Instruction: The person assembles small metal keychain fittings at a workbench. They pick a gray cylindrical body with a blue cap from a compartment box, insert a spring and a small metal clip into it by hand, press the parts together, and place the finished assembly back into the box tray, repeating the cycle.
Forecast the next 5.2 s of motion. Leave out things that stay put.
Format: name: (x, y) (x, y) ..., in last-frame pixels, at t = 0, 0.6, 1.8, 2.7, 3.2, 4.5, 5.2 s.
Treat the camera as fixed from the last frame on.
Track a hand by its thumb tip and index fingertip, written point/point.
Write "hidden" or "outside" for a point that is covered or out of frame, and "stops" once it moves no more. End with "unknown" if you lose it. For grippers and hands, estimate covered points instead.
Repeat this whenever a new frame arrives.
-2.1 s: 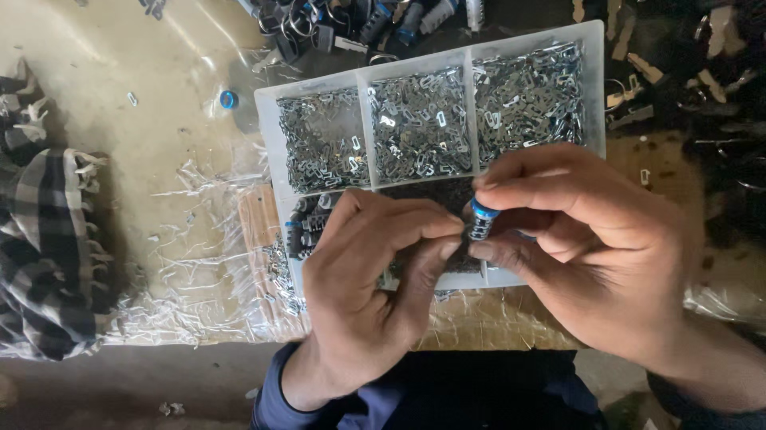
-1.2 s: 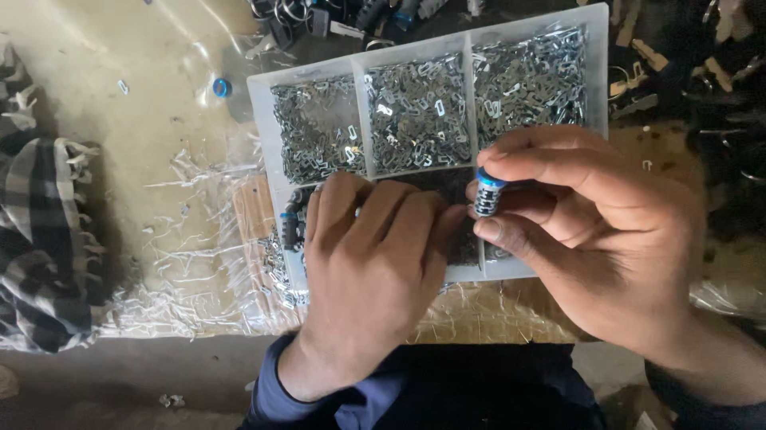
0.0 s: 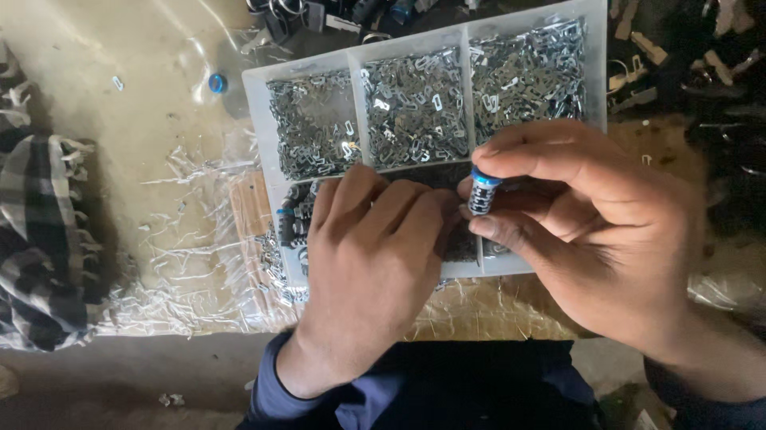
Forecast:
gray lock cylinder with blue cap: (482, 191) (483, 193) (474, 220) (451, 220) (476, 194) (476, 196) (474, 212)
left hand: (445, 210)/(449, 194) (452, 220)/(442, 211) (445, 232)/(418, 219) (448, 242)/(419, 214) (440, 214)/(437, 201) (444, 220)/(437, 207) (435, 223)/(419, 204)
right hand: (487, 217)/(495, 163) (481, 218)/(495, 163) (472, 247)/(485, 203) (465, 243)/(453, 218) (480, 222)/(482, 165) (476, 219)/(482, 171) (474, 235)/(487, 191)

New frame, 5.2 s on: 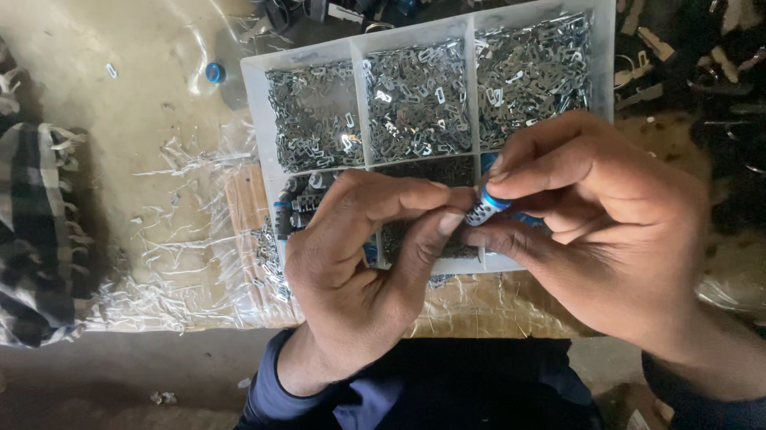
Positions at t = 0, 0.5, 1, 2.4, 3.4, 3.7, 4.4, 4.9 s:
gray lock cylinder with blue cap: (486, 207) (492, 209) (483, 213) (619, 393) outside (704, 412) (454, 409) (444, 417)
left hand: (448, 217)/(433, 197) (455, 228)/(432, 217) (450, 246)/(417, 225) unknown
right hand: (485, 230)/(500, 185) (481, 225)/(506, 192) (477, 227)/(493, 195) (606, 421)/(643, 387) (745, 370)/outside outside/(734, 398) outside/(458, 396) outside/(444, 406)

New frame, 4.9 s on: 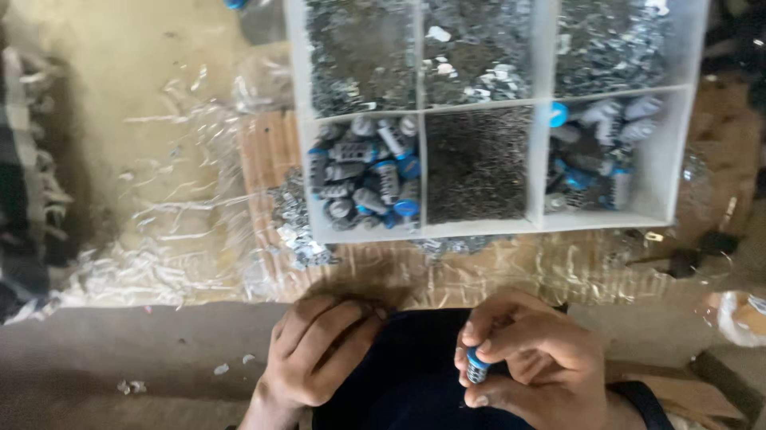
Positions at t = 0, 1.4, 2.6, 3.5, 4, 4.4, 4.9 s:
gray lock cylinder with blue cap: (476, 365) (450, 368) (521, 360) (551, 356) (529, 358) (547, 371) (575, 363)
left hand: (373, 318)/(380, 308) (359, 320)/(341, 291) (522, 380)/(555, 362) (465, 324)/(475, 317) (535, 361)/(532, 362) (557, 376)/(563, 338) (487, 327)/(507, 316)
right hand: (468, 396)/(479, 354) (456, 393)/(448, 343) (528, 388)/(534, 353) (551, 382)/(564, 330) (534, 377)/(542, 335) (550, 405)/(560, 357) (576, 393)/(590, 341)

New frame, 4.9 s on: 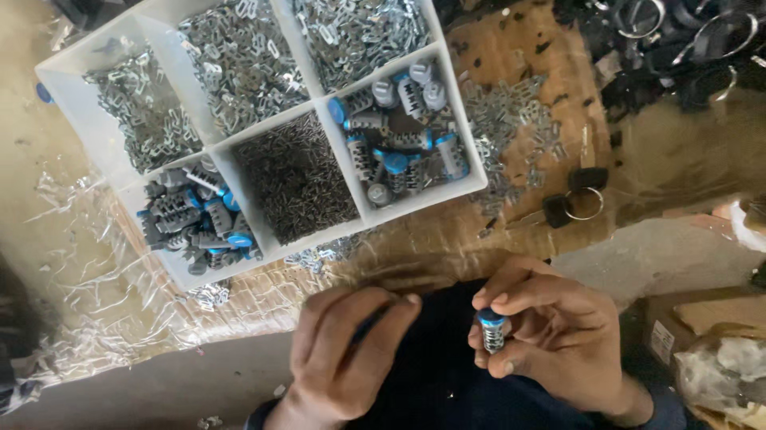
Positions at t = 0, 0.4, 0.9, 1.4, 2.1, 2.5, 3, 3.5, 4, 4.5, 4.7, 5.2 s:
gray lock cylinder with blue cap: (492, 331) (444, 325) (497, 322) (490, 338) (467, 334) (546, 321) (458, 325) (456, 327) (621, 298) (431, 330) (404, 346) (439, 368)
black-headed keys on a ring: (576, 196) (576, 196) (576, 196) (576, 196) (576, 196) (576, 196) (576, 196) (576, 196) (576, 196) (367, 368) (313, 409) (416, 382)
left hand: (402, 315)/(406, 302) (417, 363)/(414, 352) (441, 290)/(420, 245) (425, 314)/(426, 298) (464, 366)/(466, 350) (467, 287)/(470, 257) (448, 350)/(432, 350) (456, 340)/(444, 340) (540, 280)/(568, 253) (395, 364)/(380, 351) (348, 399)/(323, 389) (418, 407)/(410, 394)
right hand: (499, 361)/(501, 305) (450, 352)/(444, 310) (500, 356)/(497, 301) (495, 366)/(493, 314) (480, 358)/(470, 317) (544, 351)/(554, 298) (465, 356)/(469, 305) (459, 359)/(469, 319) (630, 315)/(617, 280) (465, 320)/(455, 289) (423, 338)/(418, 311) (460, 354)/(468, 313)

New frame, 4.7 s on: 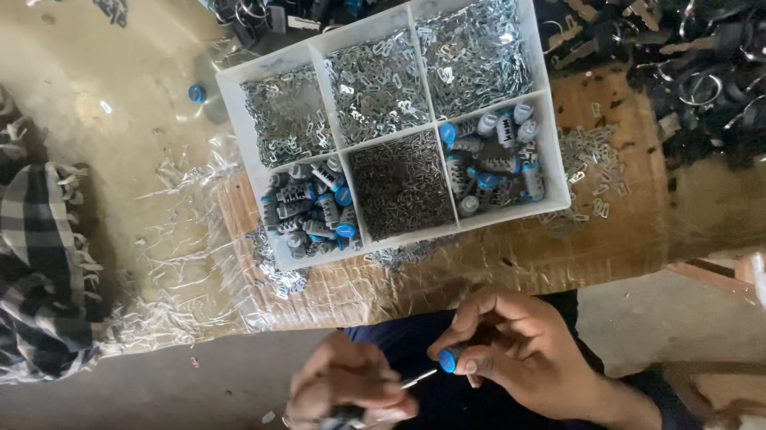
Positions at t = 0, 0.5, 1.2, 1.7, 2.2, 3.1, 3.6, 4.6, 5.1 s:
gray lock cylinder with blue cap: (452, 358) (491, 379) hidden hidden hidden hidden hidden hidden hidden
black-headed keys on a ring: (365, 406) (469, 392) hidden hidden hidden hidden hidden hidden hidden
gray lock cylinder with blue cap: hidden hidden (472, 179) (440, 161) (450, 162) (451, 191) (450, 184) (452, 151) (458, 145)
left hand: (404, 397)/(384, 385) (476, 410)/(468, 398) (386, 196)/(377, 189) (405, 194)/(392, 181) (424, 186)/(410, 171) (419, 192)/(384, 169) (416, 205)/(388, 195) (424, 160)/(407, 142) (422, 189)/(406, 182)
right hand: (471, 353)/(468, 326) (508, 370)/(516, 334) (501, 197)/(479, 180) (449, 167)/(431, 136) (458, 187)/(455, 138) (458, 213)/(463, 169) (461, 202)/(460, 158) (457, 172)/(457, 130) (458, 169)/(461, 120)

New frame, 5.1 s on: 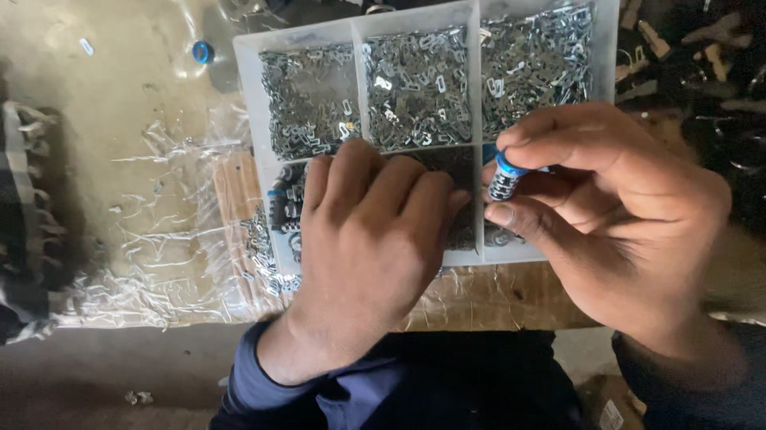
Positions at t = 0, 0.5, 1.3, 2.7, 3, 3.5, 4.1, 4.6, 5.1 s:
gray lock cylinder with blue cap: (505, 177) (488, 210) (500, 177) (492, 185) (500, 176) (493, 188) (488, 210) (493, 185) (482, 218)
left hand: (449, 210)/(435, 201) (455, 219)/(442, 207) (449, 199)/(452, 183) (462, 221)/(439, 191) (466, 203)/(448, 195) (454, 211)/(437, 190) (466, 226)/(437, 214) (459, 200)/(444, 182) (454, 216)/(412, 197)
right hand: (498, 201)/(516, 151) (495, 225)/(507, 184) (499, 202)/(515, 147) (490, 209)/(496, 160) (500, 198)/(510, 142) (498, 206)/(507, 159) (494, 213)/(502, 184) (492, 203)/(516, 157) (476, 242)/(501, 193)

